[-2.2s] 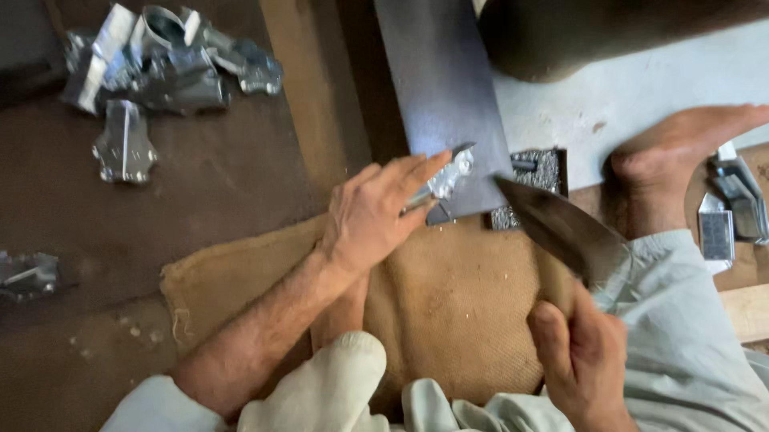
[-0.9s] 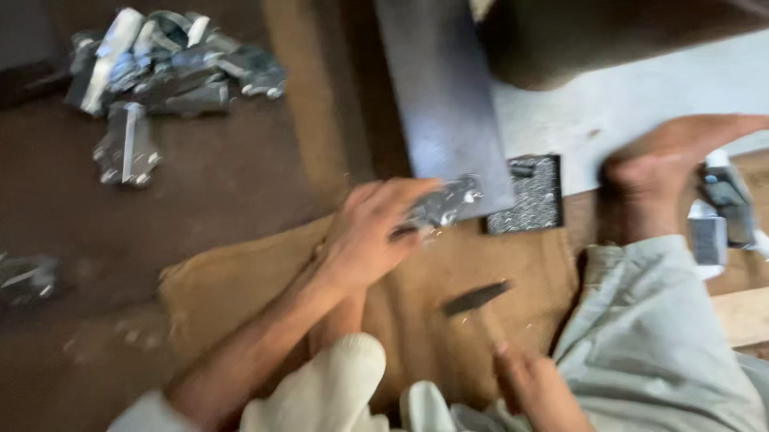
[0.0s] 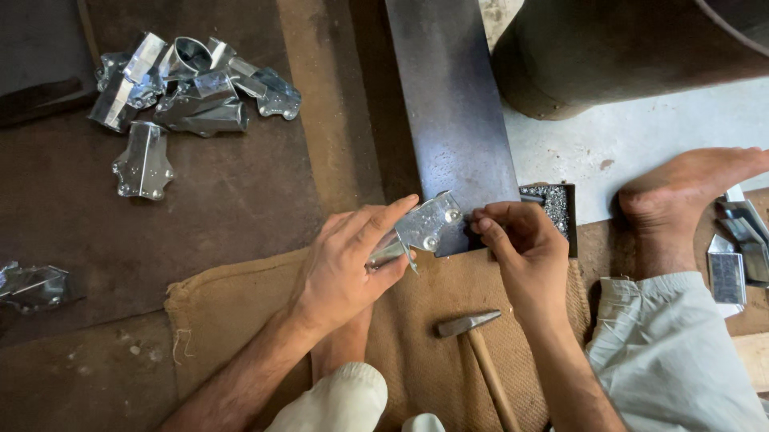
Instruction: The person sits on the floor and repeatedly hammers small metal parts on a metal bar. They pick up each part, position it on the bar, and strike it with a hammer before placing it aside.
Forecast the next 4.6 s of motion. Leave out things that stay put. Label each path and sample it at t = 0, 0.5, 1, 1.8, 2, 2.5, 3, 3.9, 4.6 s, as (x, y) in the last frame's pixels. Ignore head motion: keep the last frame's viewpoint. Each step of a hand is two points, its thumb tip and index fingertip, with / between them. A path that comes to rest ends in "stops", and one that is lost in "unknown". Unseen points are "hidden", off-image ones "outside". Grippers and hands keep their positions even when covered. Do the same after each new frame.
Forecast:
wooden-handled hammer: (482, 354) (482, 354) (479, 350) (505, 268) (550, 311) (514, 258) (519, 272) (480, 348) (494, 334)
shiny metal bracket: (418, 228) (429, 216) (438, 227) (443, 233) (443, 231) (446, 232) (443, 236) (368, 209) (429, 195)
left hand: (409, 259)/(411, 197) (421, 243)/(424, 183) (432, 252)/(442, 196) (424, 256)/(449, 205) (430, 253)/(451, 202) (438, 257)/(452, 204) (438, 258)/(451, 206) (349, 163)/(363, 173) (432, 156)/(428, 165)
right hand: (487, 224)/(489, 217) (468, 229)/(474, 217) (498, 373)/(503, 369) (518, 334)/(523, 349) (535, 339)/(535, 350) (520, 321)/(522, 345) (536, 321)/(529, 334) (448, 233)/(466, 232) (493, 399)/(497, 391)

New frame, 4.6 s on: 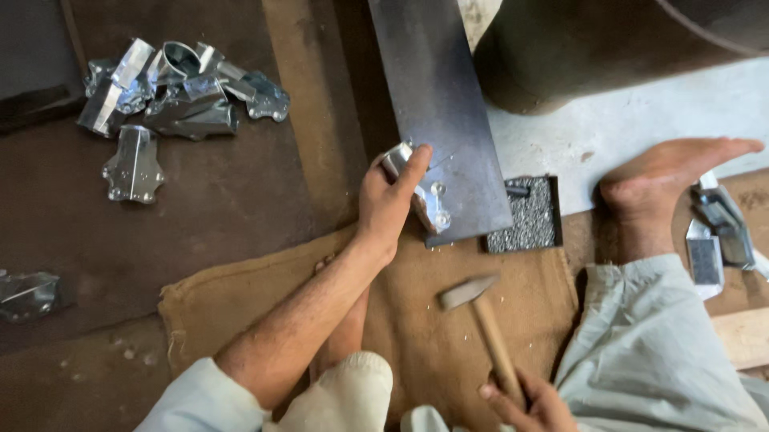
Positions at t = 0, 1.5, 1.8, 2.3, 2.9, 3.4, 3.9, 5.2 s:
wooden-handled hammer: (488, 326) (464, 351) (462, 349) (465, 355) (492, 325) (477, 249) (710, 345) (453, 351)
shiny metal bracket: (421, 192) (403, 227) (387, 233) (397, 204) (420, 209) (422, 213) (425, 211) hidden
left hand: (422, 154)/(418, 164) (399, 193)/(395, 195) (386, 199)/(389, 199) (397, 165)/(404, 168) (428, 173)/(416, 181) (437, 178)/(412, 187) (432, 181)/(412, 192) (238, 106)/(176, 37)
right hand: (489, 390)/(493, 382) (731, 149)/(760, 64) (532, 251)/(560, 212) (441, 225)/(442, 203) (499, 366)/(495, 355) (505, 323)/(518, 332) (576, 371)/(561, 368) (522, 225)/(524, 212)

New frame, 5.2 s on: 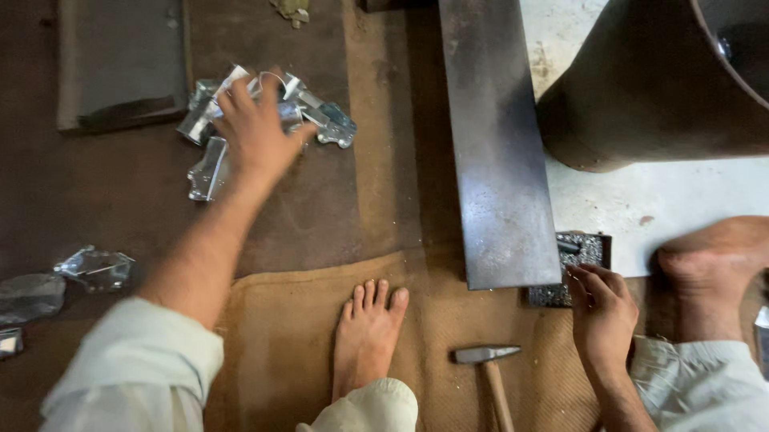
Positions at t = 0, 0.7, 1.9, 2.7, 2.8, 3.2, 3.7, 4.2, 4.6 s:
wooden-handled hammer: (495, 384) (495, 384) (495, 384) (495, 384) (495, 384) (505, 389) (512, 394) (585, 425) (566, 400)
shiny metal bracket: (231, 86) (231, 86) (324, 117) (474, 350) (483, 365) (488, 379) (463, 297) (468, 290) (470, 291)
shiny metal bracket: (288, 115) (307, 237) stops
shiny metal bracket: (270, 88) (314, 196) stops
left hand: (317, 132)/(279, 70) (303, 174)/(289, 116) (345, 133)/(311, 110) (476, 387)/(455, 343) (487, 404)/(474, 357) (492, 409)/(474, 367) (467, 315)/(445, 297) (473, 307)/(444, 292) (476, 303)/(449, 284)
right hand: (572, 281)/(575, 268) (592, 303)/(585, 288) (494, 307)/(496, 294) (550, 318)/(505, 326) (565, 326)/(512, 338) (560, 326)/(508, 357) outside outside outside

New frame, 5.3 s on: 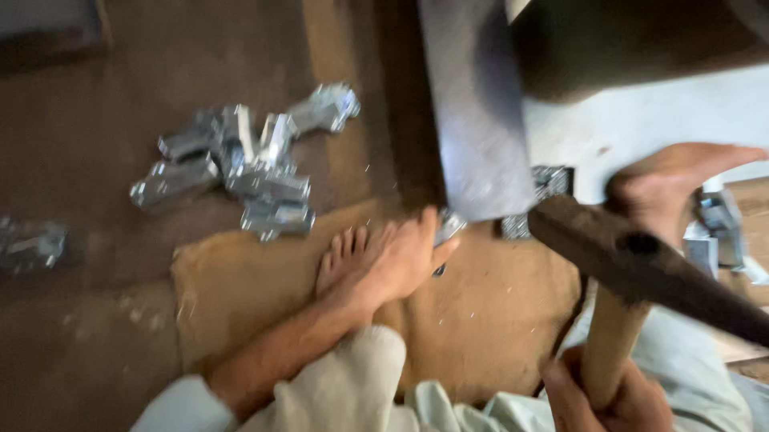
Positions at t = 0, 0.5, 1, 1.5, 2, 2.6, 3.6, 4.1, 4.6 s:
wooden-handled hammer: (622, 306) (552, 280) (532, 276) (515, 300) (515, 300) (515, 300) (515, 300) (486, 328) (541, 177)
shiny metal bracket: (447, 228) (446, 226) (442, 230) (403, 288) (386, 275) (400, 265) (414, 283) (448, 156) (443, 155)
left hand: (455, 244)/(426, 228) (454, 241)/(425, 225) (452, 242)/(427, 224) (403, 277)/(385, 244) (378, 266)/(371, 248) (404, 265)/(387, 242) (418, 308)/(418, 253) (464, 180)/(457, 156) (464, 176)/(452, 150)
right hand: (553, 344)/(569, 341) (536, 307)/(543, 298) (531, 329)/(539, 325) (510, 308)/(504, 300) (457, 220)/(460, 202) (410, 287)/(410, 279) (451, 305)/(453, 272) (488, 374)/(501, 357) (513, 262)/(522, 281)

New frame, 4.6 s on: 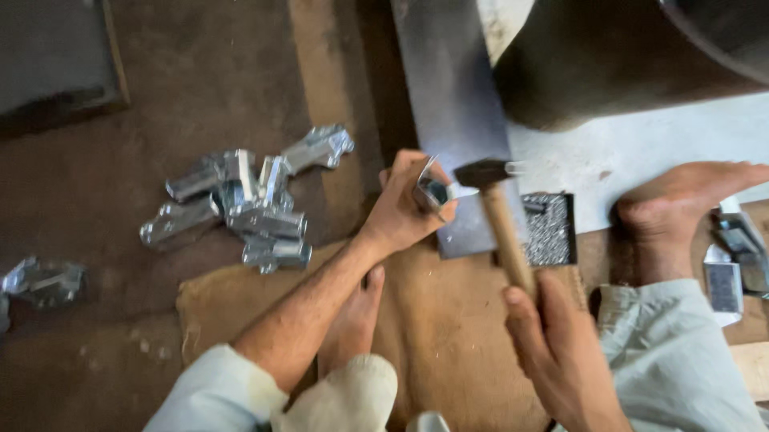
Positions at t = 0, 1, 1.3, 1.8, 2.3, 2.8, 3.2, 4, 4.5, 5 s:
wooden-handled hammer: (502, 226) (507, 292) (531, 307) (490, 277) (527, 285) (505, 296) (533, 301) (496, 342) stops
shiny metal bracket: (434, 188) (421, 232) (421, 234) (420, 232) (423, 236) (429, 234) (430, 230) (365, 259) (441, 351) (434, 335)
left hand: (456, 209)/(443, 183) (432, 249)/(429, 236) (430, 251)/(427, 232) (430, 251)/(426, 232) (432, 254)/(426, 220) (433, 261)/(434, 218) (432, 248)/(434, 210) (374, 287)/(370, 278) (416, 397)/(435, 393) (434, 388)/(413, 362)
right hand: (505, 297)/(516, 316) (516, 353)/(516, 369) (538, 358)/(525, 362) (521, 336)/(527, 351) (528, 341)/(537, 343) (502, 319)/(505, 313) (508, 312)/(520, 310) (464, 323)/(463, 307) (443, 386)/(427, 327) (438, 367)/(435, 310)

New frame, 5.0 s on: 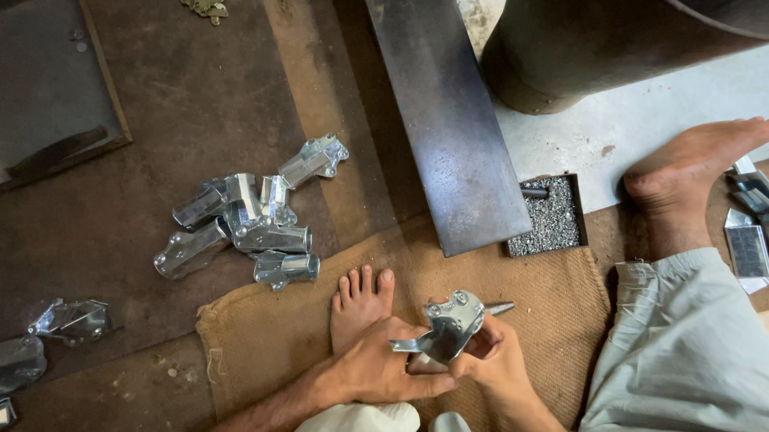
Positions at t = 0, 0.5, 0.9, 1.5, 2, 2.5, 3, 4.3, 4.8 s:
wooden-handled hammer: (495, 312) (495, 312) (495, 312) (495, 312) (534, 325) (501, 262) (655, 335) (496, 356) (540, 317)
shiny metal bracket: (447, 332) (455, 292) (442, 232) (437, 203) (449, 217) (455, 215) (457, 216) (442, 213) (450, 226)
left hand: (450, 386)/(428, 361) (443, 327)/(421, 282) (434, 262)/(437, 203) (440, 233)/(433, 174) (447, 241)/(453, 186) (446, 243)/(463, 194) (449, 235)/(465, 189) (437, 241)/(434, 184) (446, 252)/(444, 196)
right hand: (454, 364)/(447, 307) (490, 317)/(484, 288) (492, 324)/(493, 304) (479, 271)/(498, 242) (533, 387)/(530, 380) (528, 336)/(540, 345) (553, 343)/(547, 329) (499, 293)/(519, 261) (551, 385)/(546, 381)

